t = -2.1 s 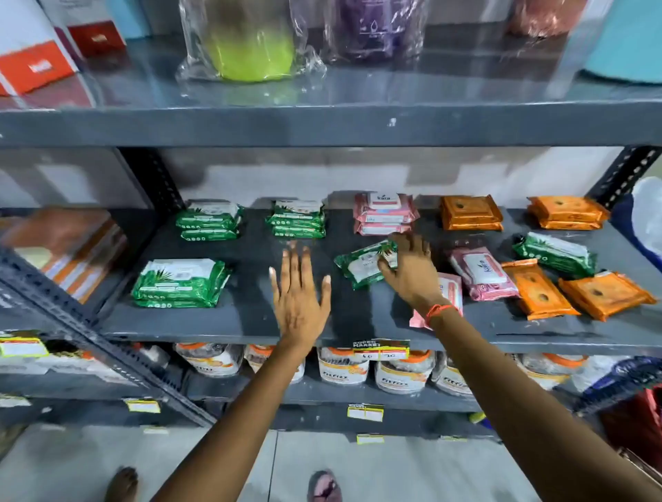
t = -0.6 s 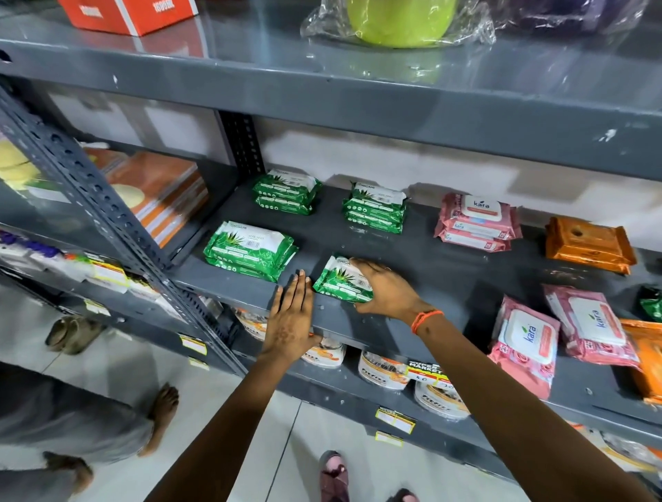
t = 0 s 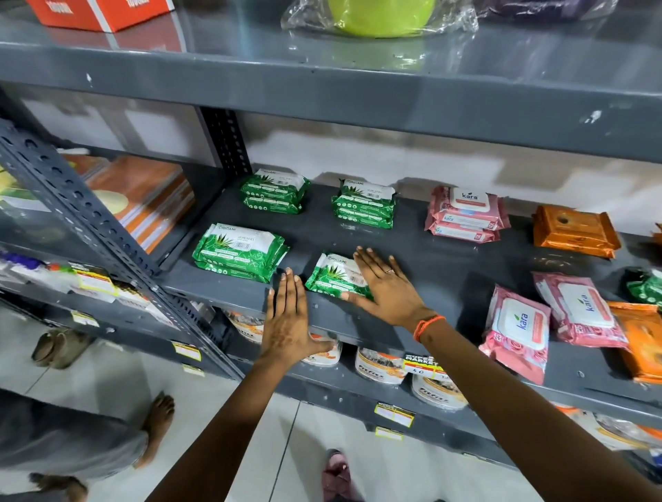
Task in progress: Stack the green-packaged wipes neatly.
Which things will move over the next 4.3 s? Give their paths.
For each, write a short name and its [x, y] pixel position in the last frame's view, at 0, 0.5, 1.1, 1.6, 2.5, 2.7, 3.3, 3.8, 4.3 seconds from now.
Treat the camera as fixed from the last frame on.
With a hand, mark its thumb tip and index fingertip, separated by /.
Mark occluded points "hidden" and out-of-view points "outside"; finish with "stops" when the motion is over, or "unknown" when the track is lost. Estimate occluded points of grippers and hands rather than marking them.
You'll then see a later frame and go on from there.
green wipes pack: [647, 286] [647, 286] [622, 286] [545, 245] [349, 272] [349, 271] [339, 274] [341, 272] [352, 272]
left hand: [343, 343]/[295, 275] [485, 369]/[433, 284] [499, 349]/[449, 306] [474, 335]/[432, 299] [325, 303]/[298, 285] [326, 303]/[298, 287] [333, 310]/[298, 283] [331, 261]/[323, 244] [328, 259]/[319, 243]
right hand: [350, 290]/[361, 249] [498, 288]/[509, 249] outside [583, 283]/[594, 255] [355, 296]/[362, 246] [349, 293]/[360, 250] [333, 285]/[329, 247] [353, 277]/[353, 249] [378, 282]/[397, 268]

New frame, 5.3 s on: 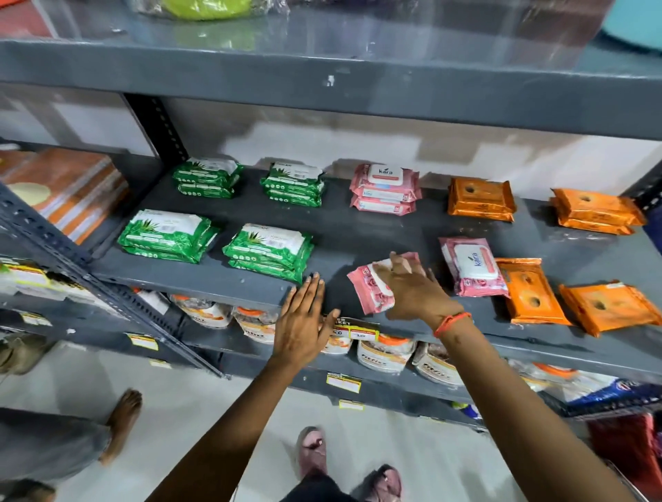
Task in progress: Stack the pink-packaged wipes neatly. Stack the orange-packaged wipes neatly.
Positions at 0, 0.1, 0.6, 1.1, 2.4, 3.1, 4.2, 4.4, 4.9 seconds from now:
pink Kara wipes pack: [474, 266] [474, 266] [474, 266] [426, 242] [380, 260] stops
orange wipes pack: [531, 291] [531, 291] [531, 291] [531, 291] [531, 291] [531, 291] [493, 285] [510, 288] [503, 301]
left hand: [333, 305]/[318, 288] [335, 307]/[318, 287] [335, 308]/[320, 282] [334, 306]/[320, 285] [347, 246]/[342, 229] [348, 230]/[340, 219] [455, 317]/[441, 293] stops
right hand: [386, 305]/[378, 262] [385, 300]/[371, 259] [393, 261]/[413, 227] [412, 256]/[434, 231] [406, 249]/[409, 246] [432, 254]/[445, 245] [489, 317]/[504, 268] [487, 291]/[529, 272] [497, 317]/[481, 272]

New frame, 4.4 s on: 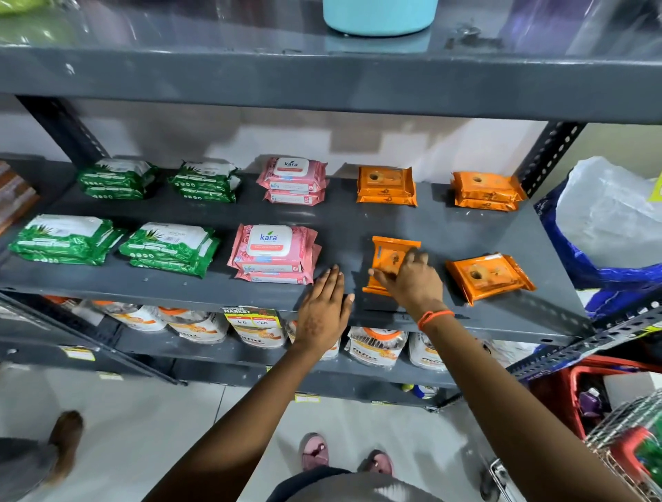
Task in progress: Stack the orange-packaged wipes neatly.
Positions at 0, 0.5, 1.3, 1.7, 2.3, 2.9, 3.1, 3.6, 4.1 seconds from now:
orange wipes pack: [391, 265] [381, 278] [398, 275] [402, 283] stops
orange wipes pack: [489, 276] [489, 276] [489, 276] [476, 275] [409, 263] [406, 264] stops
left hand: [348, 298]/[337, 277] [351, 296]/[339, 275] [374, 324]/[340, 271] [390, 313]/[348, 273] [388, 312]/[347, 273] [386, 314]/[347, 273] [385, 315]/[347, 272] [386, 314]/[346, 275] [374, 260]/[369, 255]
right hand: [375, 270]/[417, 250] [389, 295]/[379, 254] [397, 289]/[400, 238] [457, 291]/[480, 255] [391, 274]/[422, 244] [412, 291]/[414, 235] [425, 289]/[425, 233] [403, 287]/[403, 245] [434, 264]/[434, 256]

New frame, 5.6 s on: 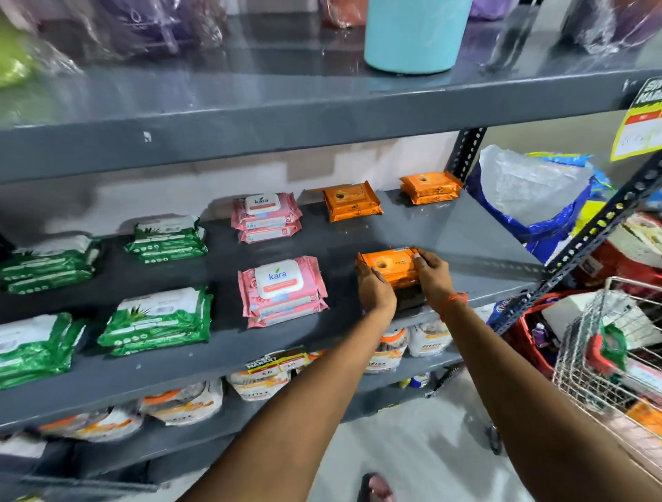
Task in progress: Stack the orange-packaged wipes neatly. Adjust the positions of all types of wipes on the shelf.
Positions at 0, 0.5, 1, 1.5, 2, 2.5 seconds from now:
left hand: [371, 267]/[359, 260] [340, 258]/[320, 236] [246, 292]/[256, 303] [227, 284]/[231, 289] [115, 321]/[107, 324] [109, 316]/[104, 323]
right hand: [415, 257]/[410, 254] [372, 247]/[371, 247] [312, 275]/[312, 278] [294, 264]/[304, 253] [187, 300]/[208, 285] [190, 301]/[213, 289]

